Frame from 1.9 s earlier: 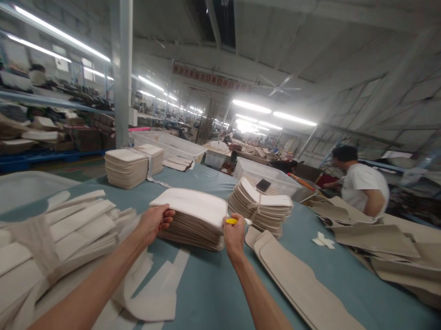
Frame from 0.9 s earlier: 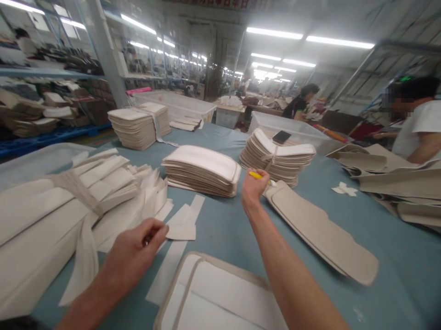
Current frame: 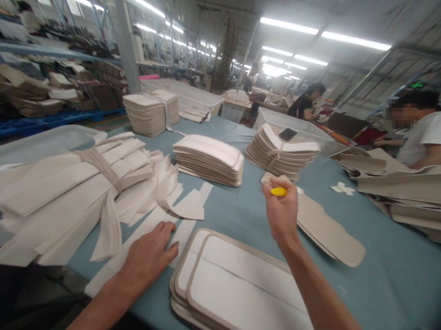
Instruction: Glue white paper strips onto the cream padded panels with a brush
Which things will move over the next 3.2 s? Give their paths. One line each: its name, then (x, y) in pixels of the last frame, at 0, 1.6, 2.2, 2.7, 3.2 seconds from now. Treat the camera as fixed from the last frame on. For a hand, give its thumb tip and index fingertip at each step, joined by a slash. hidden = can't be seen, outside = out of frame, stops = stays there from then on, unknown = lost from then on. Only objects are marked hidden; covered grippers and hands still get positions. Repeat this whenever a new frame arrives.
yellow-handled glue brush: (280, 192) hidden hidden (282, 314) (244, 281)
left hand: (171, 242)/(172, 235) (167, 231)/(164, 231) (142, 232)/(138, 248) (160, 283)/(165, 265) (191, 303)/(200, 292)

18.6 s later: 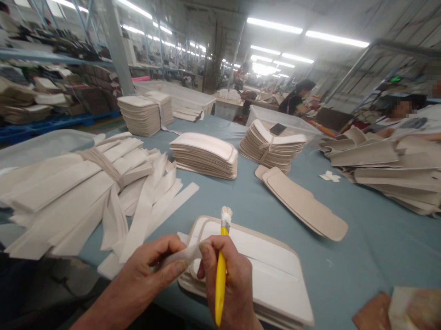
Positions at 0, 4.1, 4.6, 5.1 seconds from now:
yellow-handled glue brush: (223, 263) hidden hidden (248, 264)
white paper strip: (185, 258) (243, 274) (232, 277) (220, 281)
left hand: (189, 256)/(183, 270) (195, 249)/(188, 263) unknown

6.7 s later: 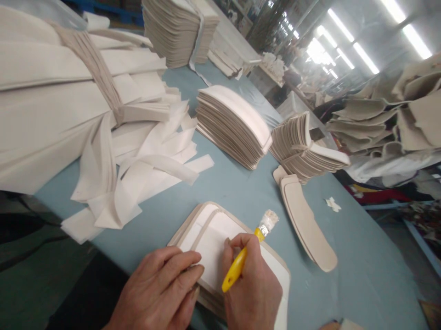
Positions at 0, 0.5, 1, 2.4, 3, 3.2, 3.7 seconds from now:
yellow-handled glue brush: (247, 252) (246, 251) (246, 250) (242, 247) (238, 246) stops
left hand: (189, 277)/(203, 271) (196, 274)/(206, 271) (195, 275)/(206, 272) (193, 272)/(206, 270) (195, 271)/(208, 271) (195, 273)/(208, 271) (190, 256)/(212, 248)
right hand: (234, 243)/(233, 252) (232, 242)/(232, 249) (229, 239)/(233, 248) (230, 238)/(228, 244) (226, 240)/(224, 245) stops

